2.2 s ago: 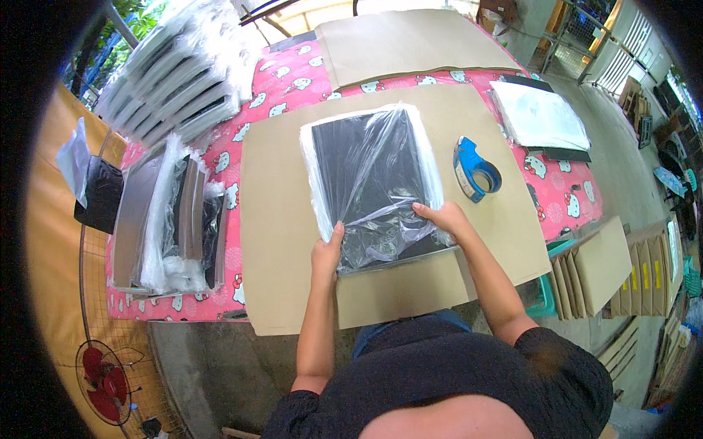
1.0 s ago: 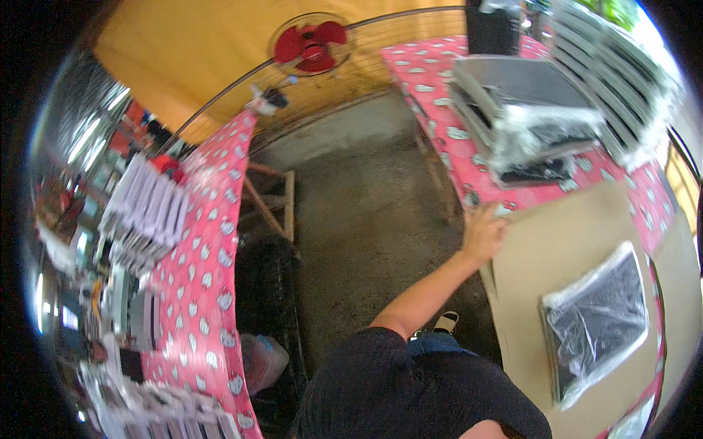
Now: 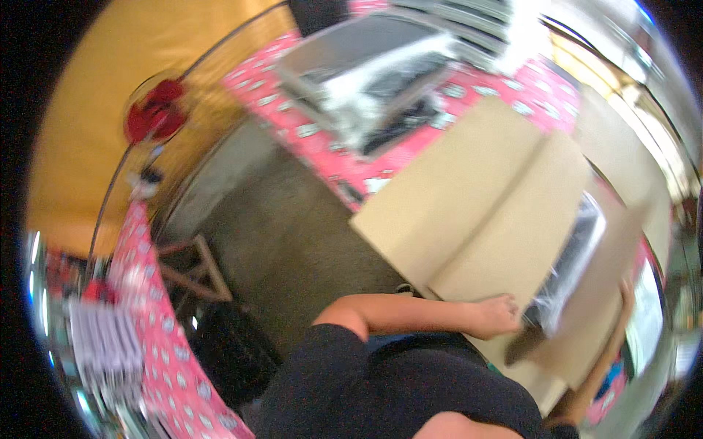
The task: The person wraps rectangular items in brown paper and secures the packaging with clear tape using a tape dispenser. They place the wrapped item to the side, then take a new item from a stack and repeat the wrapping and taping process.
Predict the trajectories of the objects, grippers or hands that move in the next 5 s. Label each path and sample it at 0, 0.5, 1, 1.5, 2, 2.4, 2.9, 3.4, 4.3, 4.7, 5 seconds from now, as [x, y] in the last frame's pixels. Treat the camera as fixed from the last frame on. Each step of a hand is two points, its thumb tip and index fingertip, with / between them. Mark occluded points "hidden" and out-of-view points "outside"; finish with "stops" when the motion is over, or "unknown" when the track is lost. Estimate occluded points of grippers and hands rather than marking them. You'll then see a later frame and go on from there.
brown wrapping paper sheet: [538, 247] [537, 237] [539, 257] [537, 239] [534, 235] [536, 238] [539, 246] [553, 256] [527, 241] [535, 248] [533, 247]
blue tape dispenser: [607, 379] [607, 379] [607, 379] [607, 379] [607, 379] [607, 379] [607, 379] [607, 379] [563, 228] [518, 203] [521, 344]
left hand: [496, 329]/[506, 324] [479, 282]/[480, 287] [517, 203]/[503, 187] [517, 243]/[521, 217] [531, 251]/[542, 221] [527, 257]/[539, 224] [512, 164]/[509, 164] [495, 165]/[481, 156] [509, 175]/[497, 169] stops
right hand: [566, 267]/[567, 264] [540, 242]/[536, 249] [583, 226]/[584, 225] [520, 262]/[542, 248] [523, 258]/[527, 263] [530, 254]/[529, 262] [517, 253]/[515, 229] [509, 260]/[510, 239] [556, 255]/[580, 235] [512, 232]/[532, 212] [520, 361]/[541, 341]

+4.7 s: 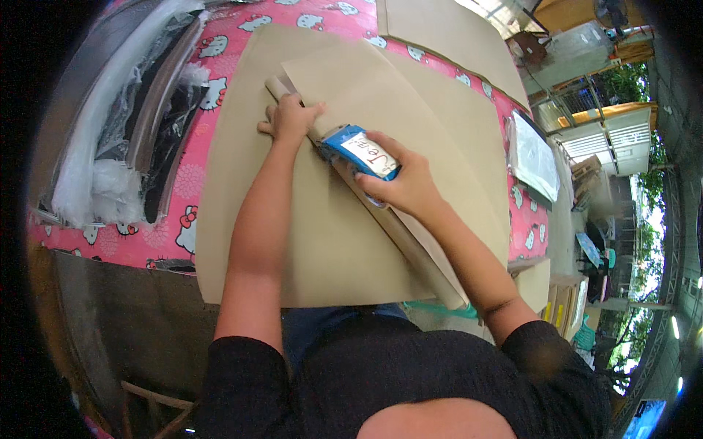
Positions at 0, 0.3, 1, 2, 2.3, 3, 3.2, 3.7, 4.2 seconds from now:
brown wrapping paper sheet: [390, 165] [384, 164] [385, 159] [385, 173] [393, 173] [399, 180] [392, 182] [397, 182] [359, 160]
blue tape dispenser: [362, 156] [456, 282] [434, 232] [506, 304] [528, 228] [501, 166] [502, 160] [504, 168] [504, 168]
left hand: [325, 108]/[303, 104] [323, 106]/[302, 103] [315, 100]/[292, 95] [319, 102]/[294, 89] [349, 129]/[336, 99] [329, 145]/[298, 132] [324, 147]/[294, 137] [377, 197]/[349, 170] [323, 100]/[303, 79]
right hand: [371, 188]/[378, 146] [467, 296]/[468, 260] [407, 221]/[410, 219] [490, 285]/[501, 282] [531, 226]/[541, 208] [485, 174]/[498, 153] [477, 172]/[490, 152] [460, 162]/[451, 171] [433, 163]/[426, 169]

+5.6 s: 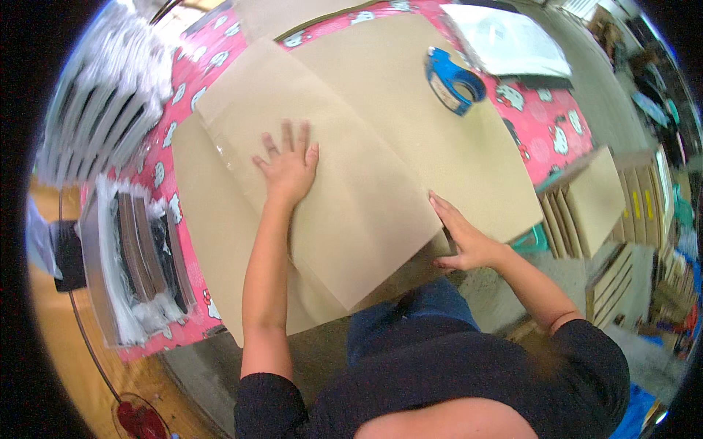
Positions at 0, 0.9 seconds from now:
left hand: [328, 155]/[314, 128] [333, 245]/[340, 198]
right hand: [434, 250]/[431, 190] [333, 300]/[330, 264]

